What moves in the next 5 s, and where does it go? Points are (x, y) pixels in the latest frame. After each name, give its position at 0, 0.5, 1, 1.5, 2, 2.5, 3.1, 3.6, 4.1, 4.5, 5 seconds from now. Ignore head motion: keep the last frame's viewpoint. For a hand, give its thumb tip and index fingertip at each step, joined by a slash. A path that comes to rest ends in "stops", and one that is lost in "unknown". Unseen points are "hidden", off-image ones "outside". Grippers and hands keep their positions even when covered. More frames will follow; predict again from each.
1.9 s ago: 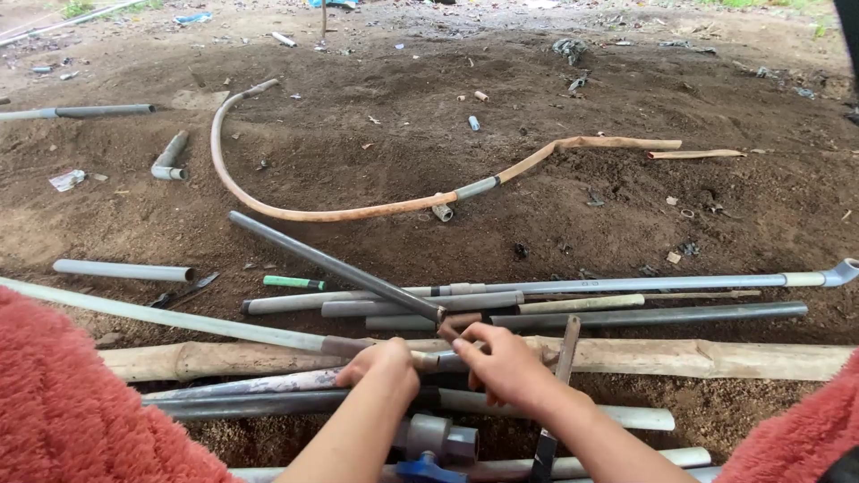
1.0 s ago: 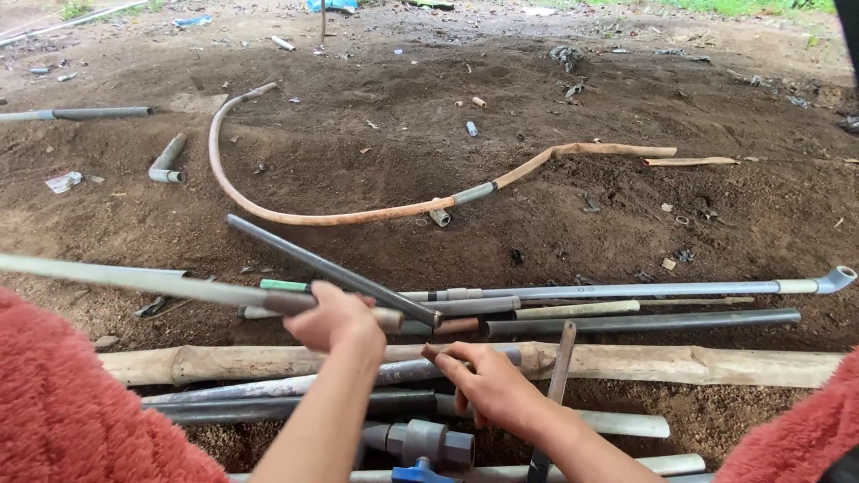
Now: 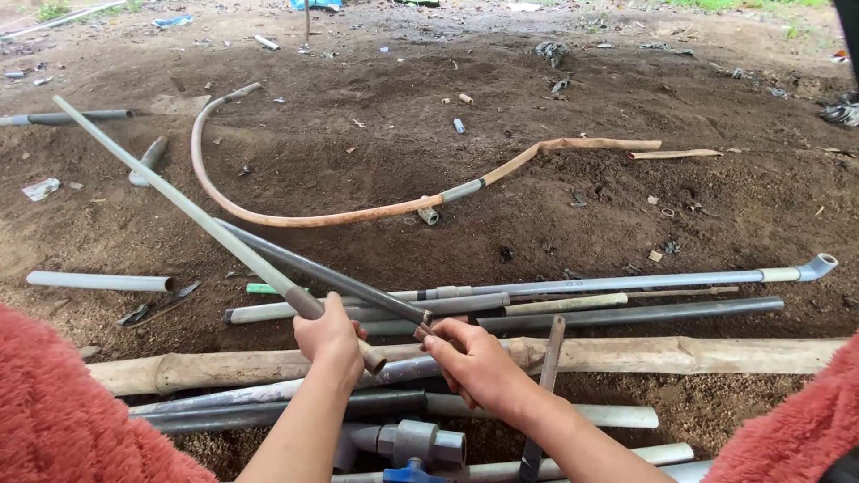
long pale green pipe with brown coupling: (208, 223) (185, 244) (187, 268) (191, 267) (201, 268) (196, 265) (191, 268) (189, 268) (190, 267) (197, 274) (192, 290)
green pipe with brown end: (483, 386) (480, 394) (474, 396) (476, 402) (482, 402) (487, 411) (483, 413) (488, 417) (486, 414) (492, 395) (505, 377)
left hand: (329, 297)/(327, 310) (315, 301)/(313, 306) (332, 295)/(332, 310) (343, 292)/(353, 304) (344, 298)/(352, 312) (347, 298)/(360, 312) (352, 303)/(356, 316) (353, 305)/(357, 317) (344, 294)/(360, 307) (390, 314)/(396, 320) (448, 291)/(458, 317)
right hand: (425, 341)/(423, 350) (420, 346)/(417, 357) (416, 352)/(417, 365) (418, 347)/(432, 368) (417, 343)/(422, 368) (411, 339)/(417, 366) (411, 344)/(417, 373) (412, 342)/(412, 376) (417, 350)/(420, 378) (435, 376)/(437, 358) (443, 347)/(469, 322)

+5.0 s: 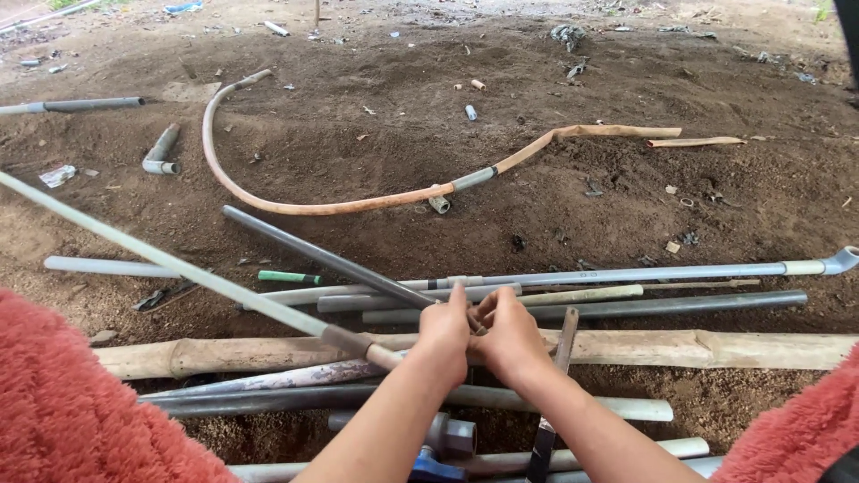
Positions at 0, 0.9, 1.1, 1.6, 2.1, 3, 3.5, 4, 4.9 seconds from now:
long pale green pipe with brown coupling: (201, 278) (186, 340) stops
green pipe with brown end: (517, 369) (512, 363) (512, 370) (530, 408) (525, 363) (570, 341) (551, 369) (620, 402) (637, 242)
gray PVC valve with blue handle: (435, 435) (435, 435) (435, 435) (435, 435) (426, 446) (425, 299) (345, 277) (338, 292) (338, 292)
left hand: (460, 282)/(469, 308) (391, 264)/(414, 259) (391, 275)/(415, 269) (440, 289)/(455, 293) (445, 445)/(442, 409) (404, 268)/(411, 266) (418, 268)/(433, 297) (471, 287)/(462, 301) (446, 334)/(458, 322)
right hand: (455, 338)/(481, 313) (454, 347)/(454, 339) (452, 355)/(453, 352) (460, 348)/(457, 347) (467, 309)/(463, 308) (518, 285)/(527, 270) (477, 319)/(473, 305) (486, 334)/(478, 311) (506, 287)/(520, 296)

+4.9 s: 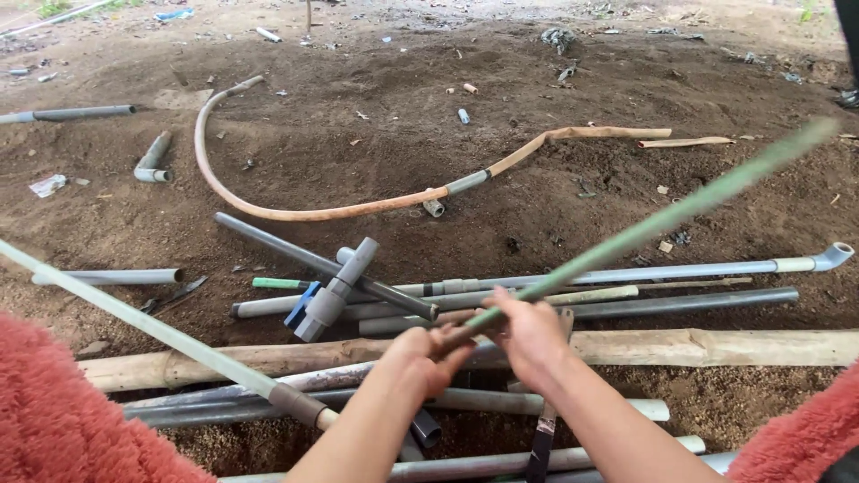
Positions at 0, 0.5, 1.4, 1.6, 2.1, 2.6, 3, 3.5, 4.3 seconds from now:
green pipe with brown end: (624, 241) (597, 239) (459, 258) (412, 264) (365, 251) (361, 280) (359, 253) (354, 249) (342, 260)
left hand: (439, 336)/(451, 324) (511, 342)/(488, 358) (432, 316)/(445, 343) (420, 292)/(453, 320) (394, 279)/(411, 290) (378, 277)/(399, 292) (383, 254)/(389, 274) (376, 247)/(377, 264) (370, 270)/(367, 275)
right hand: (497, 288)/(511, 296) (529, 285)/(529, 289) (470, 320)/(458, 335) (441, 334)/(428, 350) (422, 334)/(420, 377) (406, 338)/(409, 371) (403, 312)/(401, 345) (399, 304)/(406, 330) (389, 318)/(390, 359)

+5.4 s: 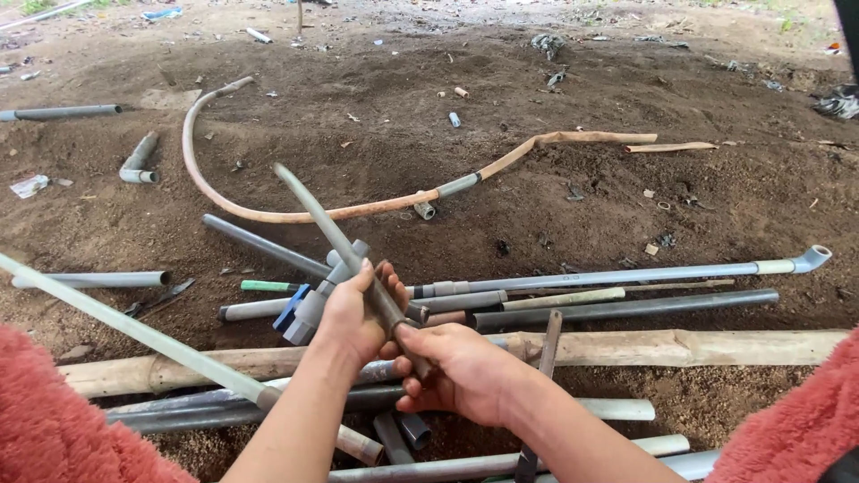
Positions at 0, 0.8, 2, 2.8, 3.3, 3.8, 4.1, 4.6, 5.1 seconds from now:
green pipe with brown end: (354, 266) (317, 272) (373, 267) (587, 287) (578, 402) (543, 397) (512, 375) (494, 379) (497, 379)
left hand: (369, 260)/(382, 264) (319, 275)/(348, 290) (376, 257)/(406, 281) (426, 277)/(428, 277) (455, 308)/(456, 320) (376, 273)/(389, 282) (363, 261)/(377, 268) (350, 262)/(378, 253) (373, 265)/(387, 259)
right hand: (397, 328)/(384, 353) (391, 342)/(390, 374) (366, 390)/(368, 446) (455, 294)/(426, 309) (468, 309)/(430, 315) (438, 312)/(431, 330) (434, 344)/(435, 333) (427, 329)/(425, 354) (424, 329)/(436, 353)

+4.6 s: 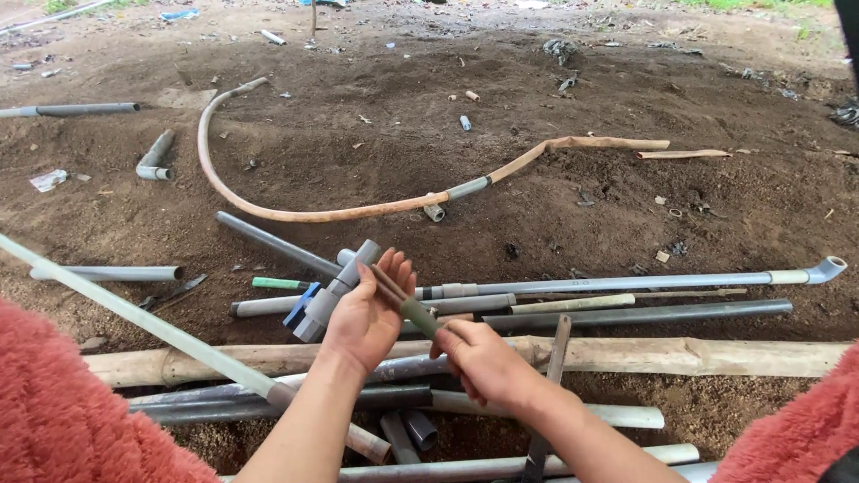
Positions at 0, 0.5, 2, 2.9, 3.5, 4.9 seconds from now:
green pipe with brown end: (503, 382) (507, 383) (499, 394) (500, 398) (488, 410) (504, 403)
left hand: (362, 263)/(389, 254) (385, 266)/(399, 260) (382, 273)/(391, 276) (395, 280)/(409, 282) (393, 304)/(400, 303) (414, 284)/(416, 277)
right hand: (437, 330)/(435, 356) (435, 331)/(446, 355) (430, 350)/(448, 370) (449, 367)/(438, 382) (439, 382)/(442, 383) (443, 345)/(457, 364)

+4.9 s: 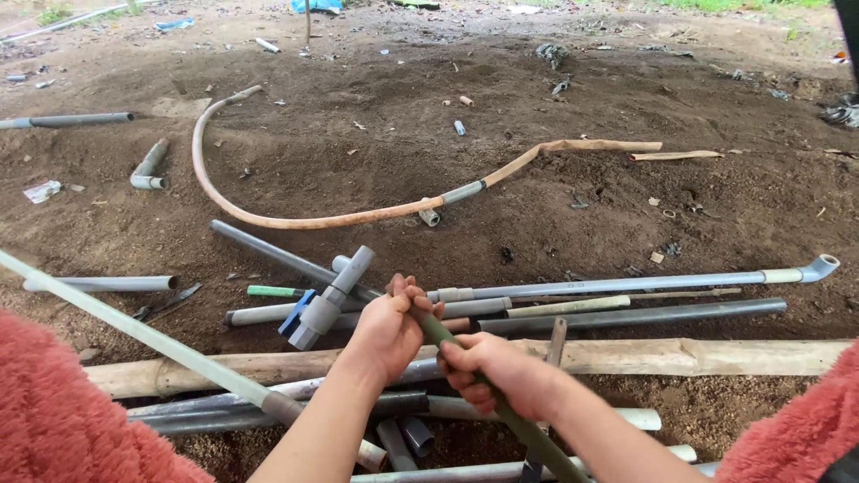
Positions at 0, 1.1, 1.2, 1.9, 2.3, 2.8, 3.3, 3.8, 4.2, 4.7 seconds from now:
long pale green pipe with brown coupling: (179, 352) (179, 352) (179, 352) (179, 352) (179, 352) (179, 352) (152, 341) (132, 244) (263, 170) (339, 212)
green pipe with brown end: (499, 405) (495, 403) (494, 406) (504, 404) (493, 405) (526, 407) (489, 408) (479, 404) (482, 406) (498, 409)
left hand: (409, 288)/(411, 281) (400, 300)/(402, 302) (402, 293)/(408, 292) (392, 285)/(402, 280) (400, 297)/(398, 294) (447, 291)/(466, 296) (307, 457)/(292, 473) (277, 289)/(282, 298) (341, 263)/(343, 281) (392, 304)/(393, 318)
right hand: (437, 348)/(451, 367) (426, 365)/(437, 382) (431, 356)/(441, 382) (438, 341)/(451, 369) (432, 352)/(447, 372) (446, 320)/(448, 332) (410, 342)/(418, 357) (406, 347)/(401, 344) (408, 356)/(402, 364) (424, 355)/(422, 369)

